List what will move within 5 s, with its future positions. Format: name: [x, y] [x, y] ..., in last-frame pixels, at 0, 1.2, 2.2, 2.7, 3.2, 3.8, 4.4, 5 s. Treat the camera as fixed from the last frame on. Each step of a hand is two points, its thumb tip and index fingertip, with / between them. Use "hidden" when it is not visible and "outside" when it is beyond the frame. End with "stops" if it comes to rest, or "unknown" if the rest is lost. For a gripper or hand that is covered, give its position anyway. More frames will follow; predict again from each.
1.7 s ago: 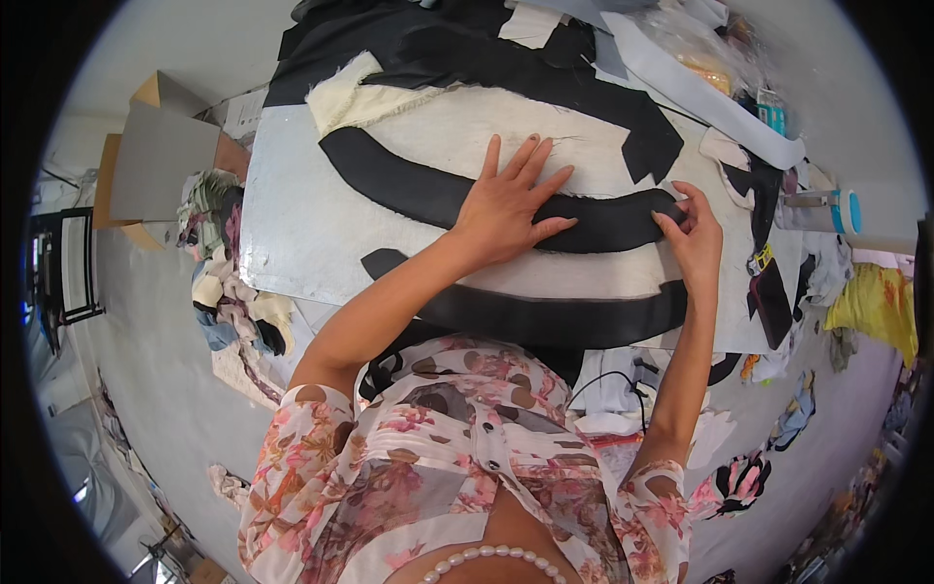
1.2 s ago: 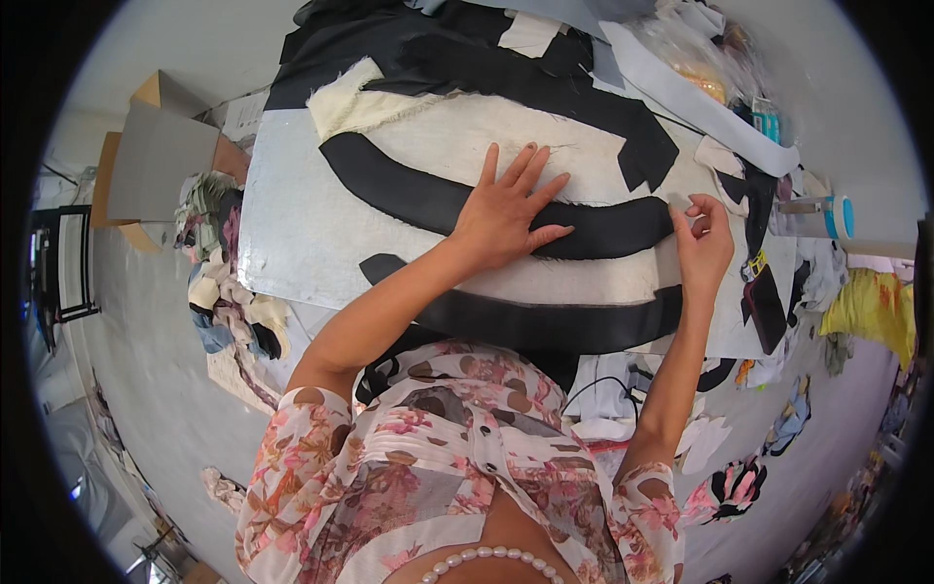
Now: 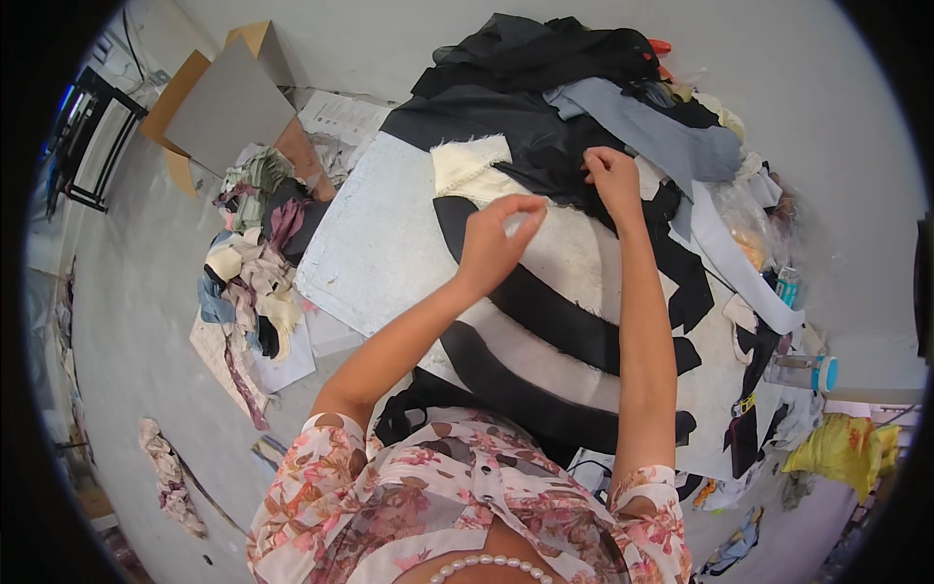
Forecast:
curved black fabric strip: [591, 190] [658, 265] [529, 303] [539, 308] [550, 316] [534, 301] stops
left hand: [542, 220]/[539, 201] [598, 173]/[580, 183] [451, 205]/[439, 203] [496, 228]/[492, 193] [550, 269]/[555, 229] [608, 333]/[620, 297] unknown
right hand: [584, 154]/[582, 157] [743, 363]/[760, 362] [604, 355]/[621, 345] [610, 347]/[623, 333] [614, 346]/[629, 325] [621, 343]/[638, 325] [669, 356]/[684, 339] [681, 351]/[697, 335]

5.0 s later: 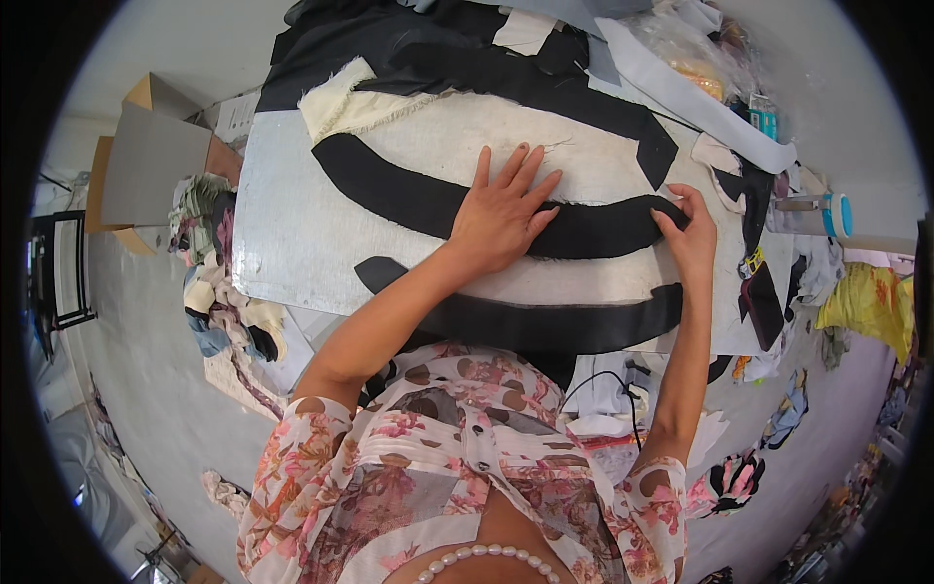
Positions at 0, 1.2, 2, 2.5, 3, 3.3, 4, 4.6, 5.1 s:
curved black fabric strip: [455, 209] [434, 222] [434, 222] [434, 222] [434, 222] [434, 222] hidden hidden hidden
sheer black interfacing strip: [518, 323] [512, 316] [517, 238] [519, 227] [600, 192] [480, 220] [469, 205] [484, 208] [483, 210]
left hand: [550, 213]/[556, 173] [370, 255]/[374, 235] [408, 279]/[395, 245] [460, 202]/[457, 197] [478, 161]/[481, 162] [361, 170]/[361, 181] [336, 141]/[319, 133] [397, 152]/[375, 114] [427, 162]/[409, 118]
right hand: [655, 213]/[669, 191] [436, 284]/[439, 280] [515, 237]/[516, 234] [555, 298]/[541, 238] [720, 277]/[727, 250] [590, 270]/[591, 242] [558, 235]/[558, 203] [560, 245]/[559, 210] [558, 236]/[560, 198]

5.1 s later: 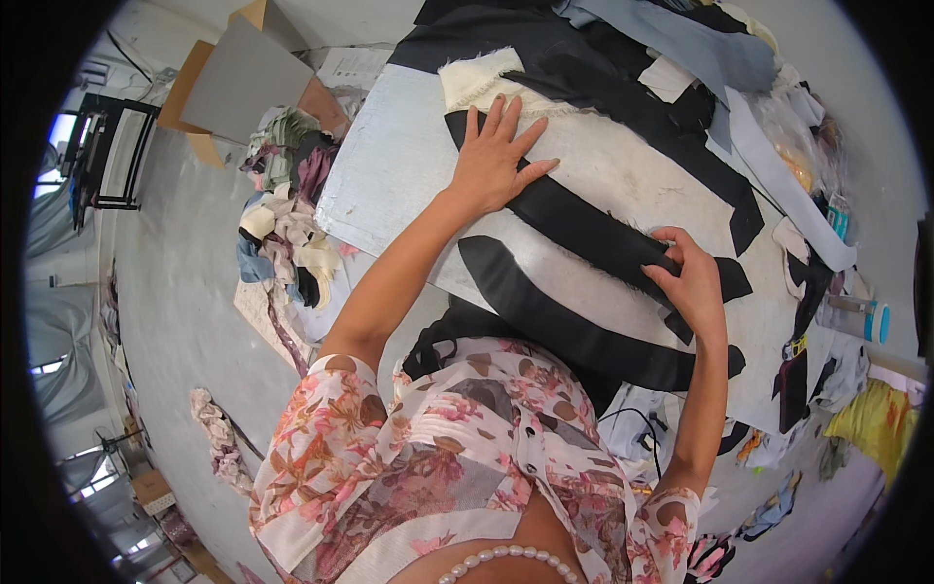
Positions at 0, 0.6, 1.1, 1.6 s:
sheer black interfacing strip: [578, 228] [593, 238] [603, 252] [571, 223]
left hand: [551, 166]/[543, 120] [599, 207]/[604, 154] [627, 237]/[635, 186] [664, 271]/[678, 223]
right hand: [647, 272]/[658, 238] [660, 269]/[672, 237] [679, 275]/[693, 244] [724, 293]/[739, 264]

